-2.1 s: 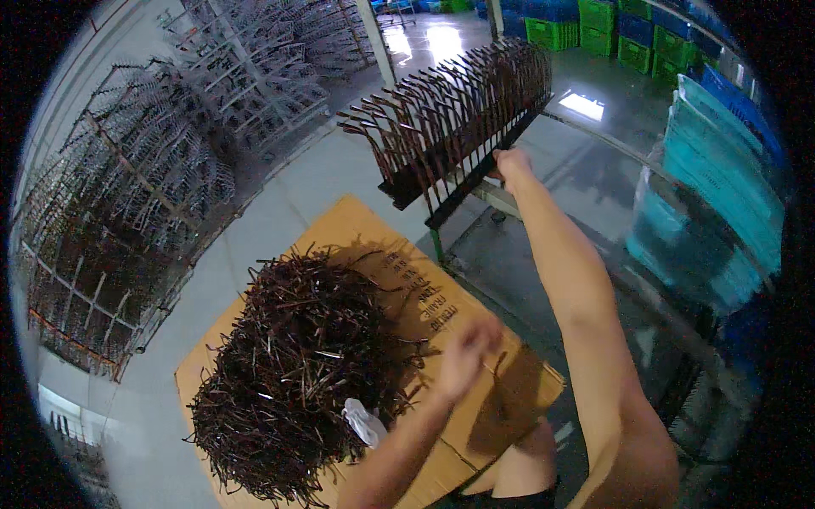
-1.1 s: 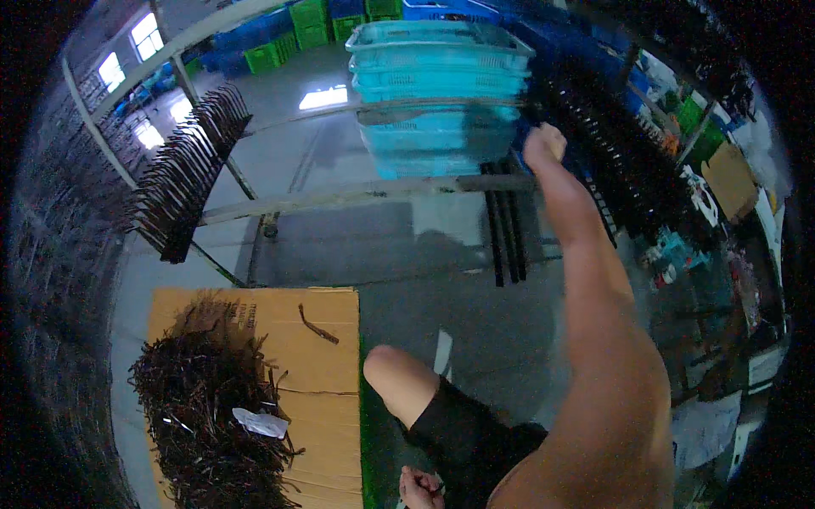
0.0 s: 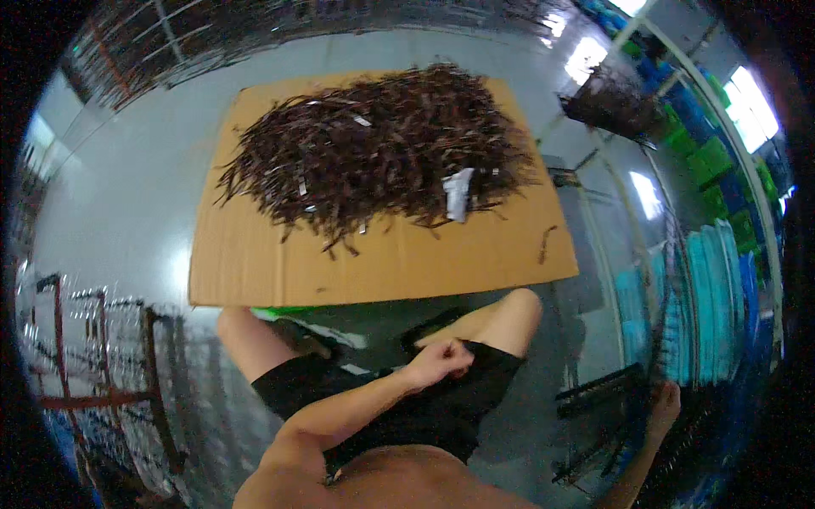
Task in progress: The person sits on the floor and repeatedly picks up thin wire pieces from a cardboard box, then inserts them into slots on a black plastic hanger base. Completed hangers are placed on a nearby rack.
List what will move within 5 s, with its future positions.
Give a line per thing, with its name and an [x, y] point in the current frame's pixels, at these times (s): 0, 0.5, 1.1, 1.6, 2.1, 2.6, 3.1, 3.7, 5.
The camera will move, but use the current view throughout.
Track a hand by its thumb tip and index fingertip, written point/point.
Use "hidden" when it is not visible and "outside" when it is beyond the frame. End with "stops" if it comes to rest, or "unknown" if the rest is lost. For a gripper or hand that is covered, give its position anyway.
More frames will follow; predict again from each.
black toothed hanger bar: [667, 337] [360, 268] [345, 270] [345, 267] [352, 265] [350, 268] [335, 266] [338, 264] [343, 264]
thin brown curved piece: hidden hidden hidden hidden hidden hidden [266, 225] [255, 229] [240, 231]
left hand: [473, 359]/[463, 359] [311, 284]/[317, 288] [246, 269]/[239, 265] [262, 257]/[258, 259] [265, 256]/[259, 257] [264, 260]/[259, 260] [253, 257]/[249, 259] [252, 256]/[251, 259] [262, 257]/[262, 258]
right hand: [668, 383]/[661, 384] [405, 269]/[406, 264] [324, 228]/[321, 215] [312, 215]/[318, 212] [296, 216]/[308, 210] [308, 222]/[297, 219] [265, 231]/[272, 218] [246, 245]/[250, 242] [259, 244]/[262, 243]

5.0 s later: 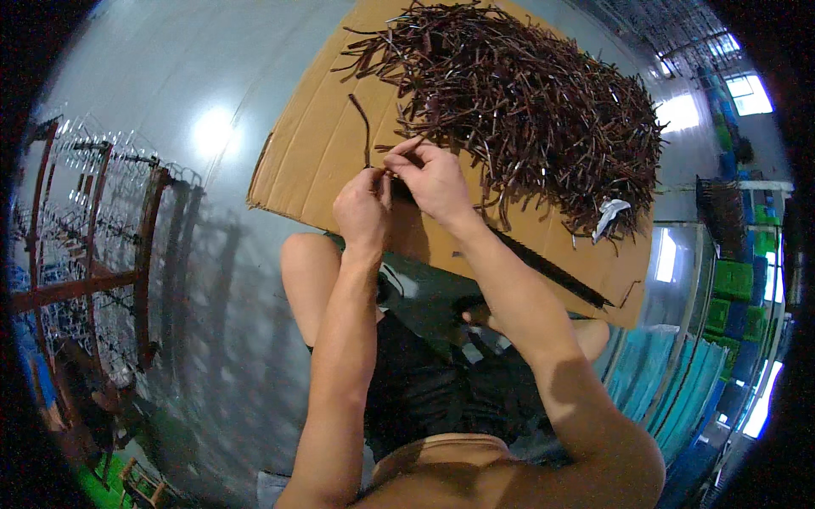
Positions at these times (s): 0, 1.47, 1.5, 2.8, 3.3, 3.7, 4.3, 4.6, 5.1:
black toothed hanger bar: [490, 234] [472, 226] [473, 226] [449, 214] [453, 215] [436, 205] [448, 216] stops
thin brown curved piece: [364, 127] [343, 117] [345, 116] [326, 113] [314, 114] [300, 98] [312, 113] [306, 113] [300, 115]
thin brown curved piece: [407, 153] [371, 122] [372, 122] [352, 119] [342, 121] [325, 103] [338, 117] [333, 118] [325, 119]
thin brown curved piece: hidden [409, 151] [410, 150] [371, 127] [359, 127] [342, 108] [357, 125] [352, 126] [344, 127]
thin brown curved piece: hidden hidden hidden hidden [387, 137] [367, 115] [383, 132] [378, 133] [369, 133]
thin brown curved piece: hidden hidden hidden hidden hidden [393, 97] [426, 115] [417, 142] [388, 139]
left hand: [385, 175]/[380, 175] [382, 174]/[376, 172] [381, 174]/[376, 172] [377, 177]/[369, 172] [374, 176]/[368, 178] [368, 163]/[365, 162] [387, 180]/[381, 181] [383, 182]/[378, 182] [377, 180]/[371, 180]
right hand: [394, 160]/[395, 158] [414, 156]/[420, 158] [413, 152]/[418, 154] [370, 109]/[371, 107] [382, 170]/[383, 159] [389, 128]/[396, 128] [405, 145]/[411, 141] [397, 165]/[397, 156] [390, 175]/[389, 166]

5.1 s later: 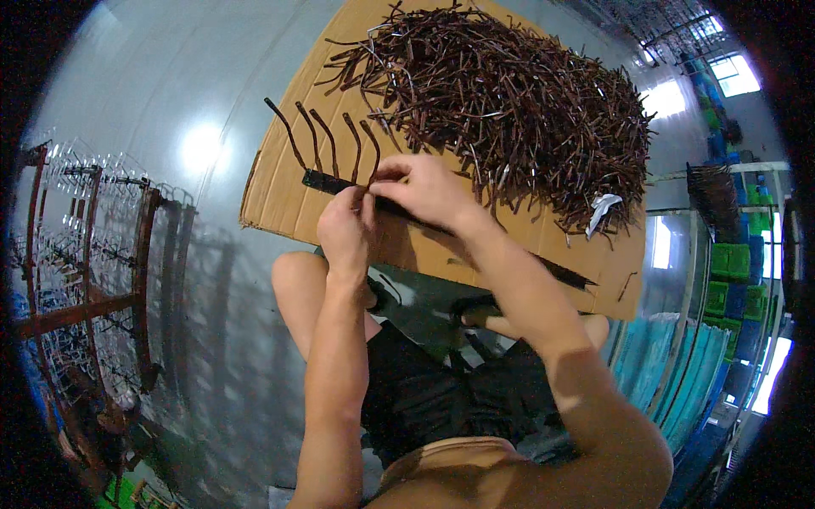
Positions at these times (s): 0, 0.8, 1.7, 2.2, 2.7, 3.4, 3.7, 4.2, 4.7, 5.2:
black toothed hanger bar: [439, 227] [433, 218] [426, 213] [417, 210] [419, 210] [421, 210] [414, 208] [418, 209] [417, 208] [391, 205]
thin brown curved piece: [288, 131] [278, 119] [271, 116] [263, 114] [258, 113] [261, 110] [263, 113] [258, 112] [258, 115] [226, 105]
thin brown curved piece: [313, 134] [302, 122] [293, 118] [284, 115] [281, 115] [284, 112] [283, 114] [280, 114] [279, 117] [245, 105]
thin brown curved piece: [332, 141] [320, 128] [311, 124] [302, 120] [298, 121] [300, 118] [301, 119] [295, 119] [295, 121] [259, 110]
thin brown curved piece: [358, 145] [346, 132] [335, 128] [327, 124] [322, 124] [324, 122] [325, 123] [320, 122] [319, 126] [280, 113]
thin brown curved piece: [377, 150] [364, 138] [354, 135] [346, 129] [340, 129] [343, 128] [343, 128] [340, 129] [339, 131] [298, 117]
thin brown curved piece: hidden [405, 146] [372, 142] [365, 137] [358, 136] [360, 134] [361, 135] [357, 135] [357, 138] [314, 124]
thin brown curved piece: hidden hidden hidden [397, 139] [399, 148] [381, 141] [382, 142] [377, 142] [376, 144] [333, 130]
thin brown curved piece: hidden hidden hidden hidden hidden hidden [412, 132] [413, 156] [410, 156] [351, 139]
left hand: [368, 192]/[362, 193] [373, 186]/[368, 187] [361, 180]/[356, 182] [373, 184]/[365, 181] [369, 182]/[364, 184] [385, 187]/[377, 181] [385, 189]/[378, 183] [385, 189]/[379, 187] [384, 190]/[377, 189] [346, 179]/[340, 179]
right hand: [381, 187]/[380, 177] [378, 165]/[384, 168] [396, 123]/[404, 112] [380, 157]/[382, 156] [368, 168]/[372, 167] [422, 136]/[422, 122] [405, 153]/[405, 145] [400, 171]/[397, 169] [395, 180]/[394, 172] [389, 121]/[385, 115]

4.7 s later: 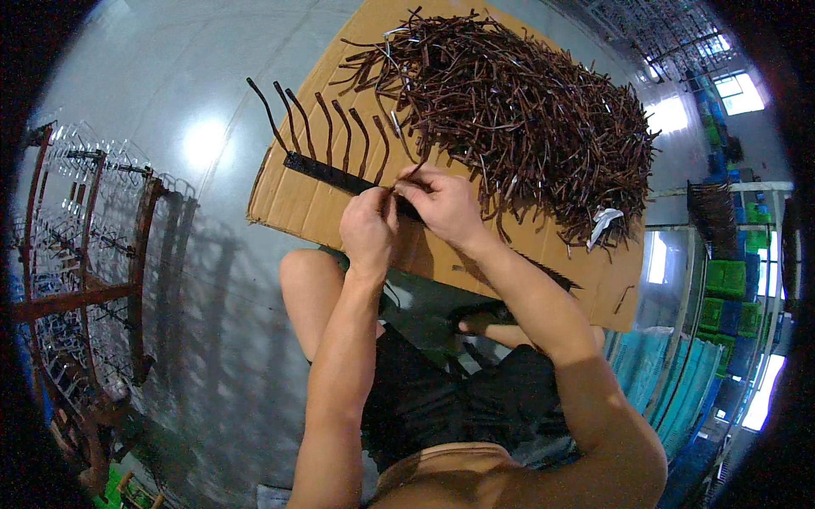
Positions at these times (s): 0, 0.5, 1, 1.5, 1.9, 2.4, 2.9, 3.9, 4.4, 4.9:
black toothed hanger bar: [423, 214] [398, 210] [410, 221] [396, 213] [391, 211] [403, 216] [403, 217] [395, 210] stops
thin brown curved piece: [269, 112] [237, 101] [263, 103] [247, 100] [243, 101] [246, 100] [241, 102] [233, 94] stops
thin brown curved piece: [290, 116] [256, 102] [283, 107] [265, 103] [261, 104] [264, 101] [258, 103] [248, 97] stops
thin brown curved piece: [306, 121] [270, 108] [296, 113] [278, 108] [274, 109] [277, 106] [270, 108] [259, 101] stops
thin brown curved piece: [330, 127] [291, 112] [321, 119] [299, 113] [294, 114] [296, 112] [289, 113] [278, 105] stops
thin brown curved piece: [349, 134] [308, 117] [338, 126] [316, 119] [311, 120] [312, 118] [305, 120] [292, 111] stops
thin brown curved piece: [367, 141] [325, 125] [355, 133] [332, 127] [327, 129] [327, 125] [321, 127] [307, 118] stops
thin brown curved piece: [386, 149] [343, 132] [374, 142] [351, 135] [345, 135] [346, 132] [338, 134] [322, 125] stops
thin brown curved piece: [419, 163] [361, 142] [389, 149] [366, 143] [362, 142] [363, 140] [355, 141] [339, 133] stops
thin brown curved piece: hidden hidden [429, 144] [405, 152] [397, 148] [380, 147] [373, 150] [359, 139] stops
thin brown curved piece: hidden hidden hidden hidden hidden [423, 161] [411, 164] [379, 148] stops
left hand: [392, 195]/[384, 193] [354, 182]/[347, 182] [391, 199]/[383, 199] [374, 189]/[367, 188] [372, 191]/[365, 191] [390, 199]/[380, 194] [384, 200]/[377, 197] [382, 197]/[376, 192] [386, 195]/[377, 190] [384, 199]/[378, 197]
right hand: [404, 186]/[402, 177] [398, 127]/[394, 120] [433, 149]/[434, 145] [395, 166]/[393, 164] [382, 181]/[386, 179] [403, 183]/[398, 174] [391, 190]/[392, 183] [421, 127]/[440, 130] [409, 175]/[407, 180] [395, 183]/[401, 177]

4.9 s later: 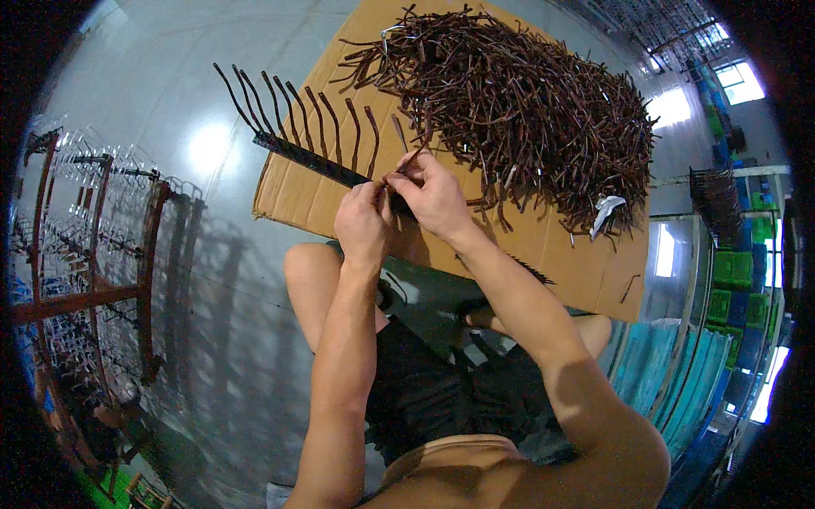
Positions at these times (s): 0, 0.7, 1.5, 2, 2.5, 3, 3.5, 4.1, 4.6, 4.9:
black toothed hanger bar: [395, 201] [388, 195] [388, 196] [382, 194] [378, 192] [379, 194] [384, 194] [380, 192] stops
thin brown curved piece: [233, 95] [229, 90] [224, 92] [216, 90] [217, 88] [213, 90] [215, 87] [213, 93] [206, 94] [206, 86]
thin brown curved piece: [247, 98] [244, 91] [239, 93] [228, 91] [230, 89] [225, 92] [227, 88] [223, 93] [218, 96] [215, 88]
thin brown curved piece: [259, 102] [254, 94] [249, 96] [237, 93] [239, 92] [234, 94] [235, 91] [231, 96] [225, 99] [223, 90]
thin brown curved piece: [276, 104] [272, 96] [267, 98] [253, 96] [254, 94] [249, 97] [250, 95] [247, 97] [240, 101] [238, 92]
thin brown curved piece: [290, 109] [285, 101] [279, 102] [265, 100] [267, 97] [261, 100] [262, 98] [258, 100] [250, 104] [247, 95]
thin brown curved piece: [304, 116] [300, 107] [293, 107] [277, 104] [280, 102] [273, 104] [273, 102] [269, 104] [259, 107] [258, 98]
thin brown curved piece: [320, 121] [316, 112] [309, 113] [291, 109] [295, 106] [288, 109] [287, 107] [284, 107] [273, 110] [271, 101]
thin brown curved piece: [336, 126] [331, 117] [325, 117] [306, 113] [309, 110] [302, 113] [300, 111] [298, 112] [286, 114] [284, 104]
thin brown curved piece: [357, 132] [352, 123] [346, 124] [324, 118] [329, 115] [322, 117] [320, 115] [318, 116] [305, 117] [302, 107]
thin brown curved piece: [377, 140] [371, 131] [364, 131] [342, 125] [347, 123] [341, 125] [336, 122] [334, 124] [321, 122] [317, 112]
thin brown curved piece: [414, 153] [386, 145] [381, 143] [357, 137] [362, 133] [356, 136] [351, 135] [349, 135] [335, 134] [331, 125]
thin brown curved piece: hidden hidden [416, 151] [372, 142] [378, 139] [372, 140] [367, 139] [365, 140] [350, 137] [347, 129]
thin brown curved piece: hidden hidden hidden hidden [415, 158] [415, 163] [387, 146] [386, 148] [371, 145] [367, 137]
thin brown curved piece: hidden hidden hidden hidden hidden hidden hidden [428, 161] [390, 154] [386, 145]
right hand: [396, 175]/[402, 169] [406, 135]/[404, 131] [396, 173]/[398, 165] [437, 134]/[438, 128] [418, 144]/[424, 147] [427, 147]/[428, 148] [437, 174]/[433, 161] [416, 182]/[416, 175] [415, 168]/[413, 157] [435, 140]/[436, 135]

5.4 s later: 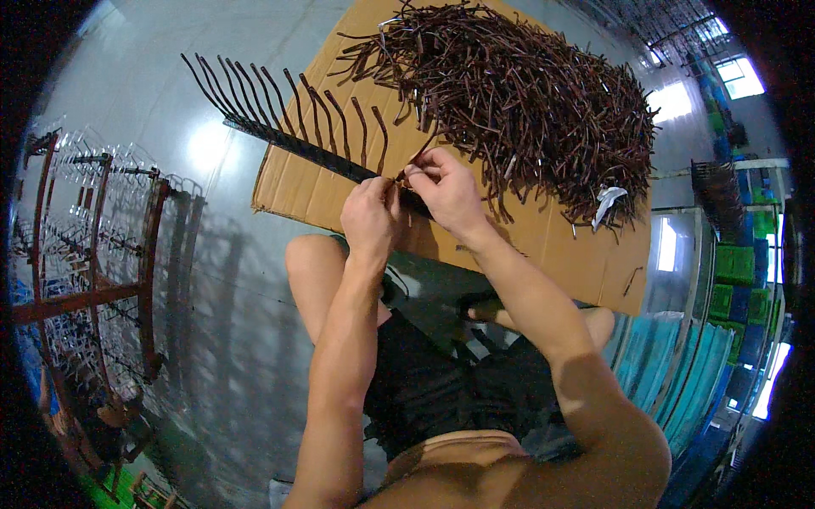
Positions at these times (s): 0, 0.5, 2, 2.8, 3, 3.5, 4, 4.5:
black toothed hanger bar: [372, 179] [365, 177] [361, 173] [352, 169] [355, 170] [357, 173] [359, 173] [348, 165]
thin brown curved piece: [200, 85] [193, 86] [190, 84] [184, 82] [185, 83] [192, 76] [191, 75] [185, 72]
thin brown curved piece: [252, 95] [242, 95] [236, 91] hidden hidden hidden hidden hidden
thin brown curved piece: [266, 98] [254, 98] [249, 93] hidden hidden hidden hidden hidden
thin brown curved piece: [279, 101] [265, 100] [260, 95] hidden hidden hidden hidden hidden
thin brown curved piece: [298, 103] [282, 101] [276, 96] [268, 91] [268, 92] [274, 89] [272, 92] [264, 85]
thin brown curved piece: [315, 108] [299, 106] [292, 101] [282, 95] [282, 96] [288, 93] [286, 96] [277, 89]
thin brown curved piece: [329, 120] [312, 115] [305, 110] [294, 105] [294, 105] [300, 105] [298, 107] [287, 98]
thin brown curved piece: [344, 123] [326, 119] [319, 112] [307, 107] [309, 108] [313, 107] [309, 108] [299, 100]
thin brown curved piece: [364, 130] [346, 125] [338, 118] [326, 113] [327, 112] [332, 112] [329, 113] [317, 106]
thin brown curved piece: [385, 137] [365, 132] [358, 125] [346, 120] [347, 119] [350, 118] [347, 120] [335, 114]
thin brown curved piece: [424, 145] [387, 140] [380, 132] [368, 128] [369, 127] [372, 127] [368, 129] [356, 121]
thin brown curved piece: hidden hidden [423, 148] [384, 137] [386, 137] [388, 138] [385, 138] [371, 132]
thin brown curved piece: hidden hidden hidden hidden hidden [420, 140] [408, 147] [385, 138]
left hand: [396, 187]/[388, 183] [379, 180]/[373, 184] [388, 178]/[385, 178] [394, 181]/[387, 178] [395, 181]/[387, 178] [396, 182]/[387, 179] [392, 185]/[386, 189] [384, 180]/[379, 184]
right hand: [410, 170]/[413, 166] [415, 135]/[414, 129] [401, 166]/[401, 161] [406, 129]/[416, 128] [439, 164]/[434, 155] [422, 168]/[420, 163] [396, 177]/[403, 169] [450, 123]/[442, 118]

